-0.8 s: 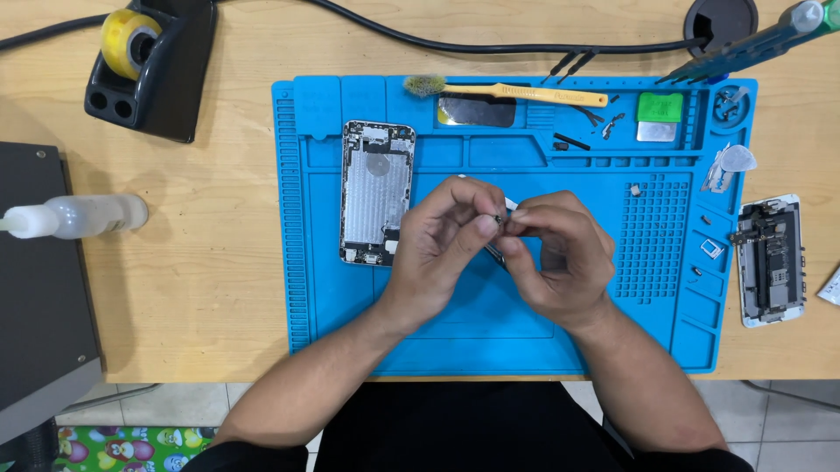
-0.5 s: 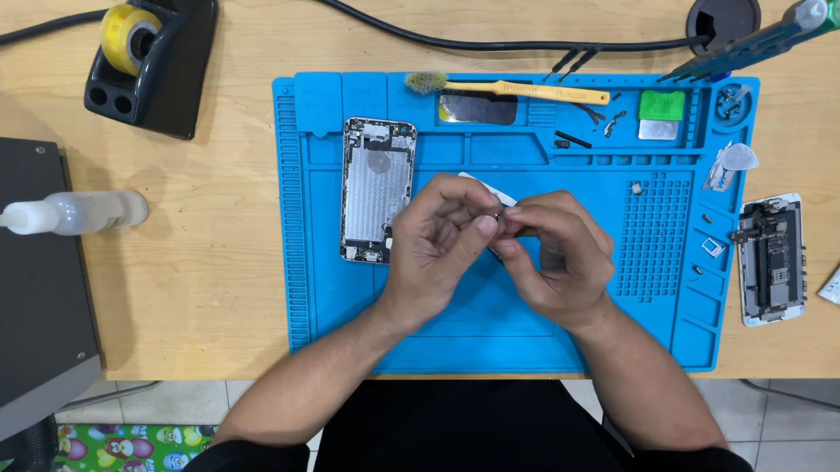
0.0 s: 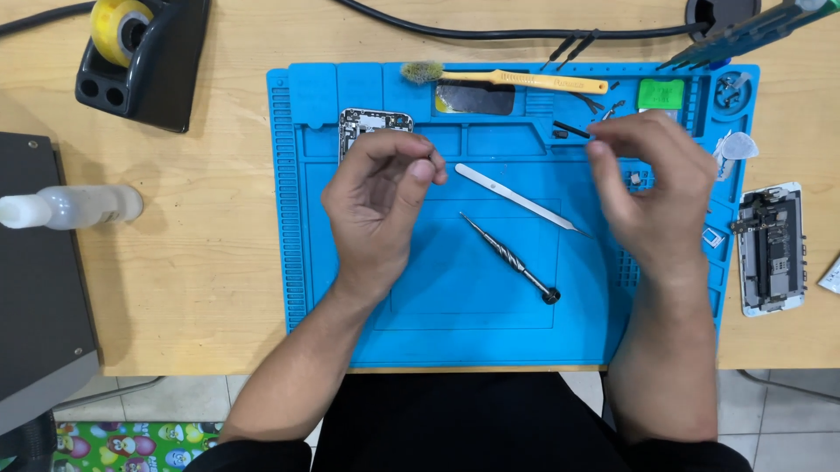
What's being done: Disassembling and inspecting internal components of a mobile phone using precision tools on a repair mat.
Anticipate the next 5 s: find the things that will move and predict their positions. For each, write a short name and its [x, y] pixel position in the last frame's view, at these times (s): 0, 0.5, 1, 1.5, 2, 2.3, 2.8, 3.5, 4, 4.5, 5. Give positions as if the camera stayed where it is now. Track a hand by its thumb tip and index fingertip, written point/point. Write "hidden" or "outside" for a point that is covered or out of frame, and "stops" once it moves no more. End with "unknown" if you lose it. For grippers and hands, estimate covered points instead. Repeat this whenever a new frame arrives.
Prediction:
tiny dark phone component: [432, 157] [470, 181] [475, 177] [500, 202] [490, 205] [498, 205] [497, 330] [493, 346] [501, 340] [508, 336] [515, 323]
left hand: [426, 164]/[427, 153] [463, 183]/[471, 169] [471, 182]/[482, 170] [495, 206]/[506, 200] [489, 210]/[492, 211] [494, 210]/[499, 208] [500, 338]/[492, 330] [477, 361]/[490, 345] [500, 387]/[497, 371] [502, 339]/[495, 327] [509, 329]/[492, 310]
right hand: [594, 139]/[592, 134] [513, 172]/[514, 176] [516, 172]/[516, 175] [509, 194]/[498, 201] [493, 203]/[490, 200] [507, 199]/[491, 206] [573, 275]/[554, 280] [596, 350]/[583, 337] [574, 382]/[570, 372] [545, 323]/[536, 315] [533, 320]/[521, 305]

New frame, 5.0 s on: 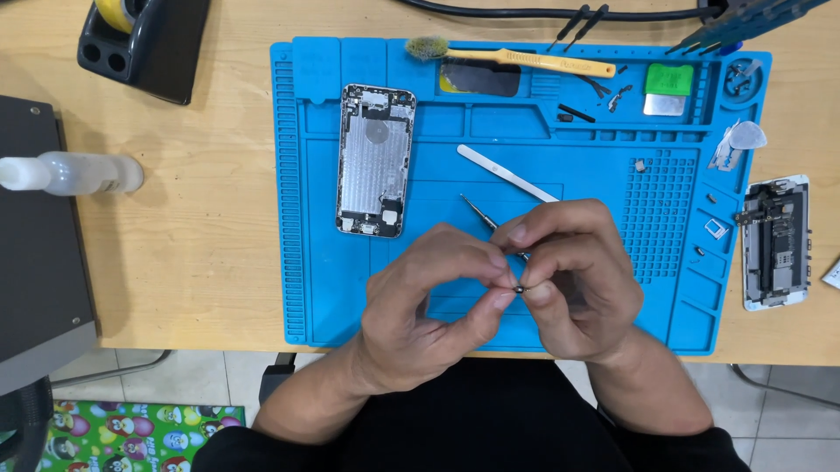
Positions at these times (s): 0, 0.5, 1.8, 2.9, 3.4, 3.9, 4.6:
tiny dark phone component: [518, 288] [514, 285] [521, 279] [445, 265] [468, 270] [446, 250] [472, 283]
silver metal tweezers: [520, 181] [520, 181] [520, 181] [520, 181] [525, 190] [601, 280] [599, 381]
left hand: [512, 294]/[496, 272] [508, 293]/[491, 271] [516, 292]/[523, 271] [439, 270]/[443, 263] [464, 282]/[467, 270] [440, 255]/[450, 243] [465, 292]/[465, 280]
right hand: [537, 287]/[526, 274] [530, 284]/[524, 273] [520, 280]/[509, 284] [587, 214]/[587, 202] [554, 212]/[561, 199] [517, 259]/[530, 257] [532, 328]/[555, 328]

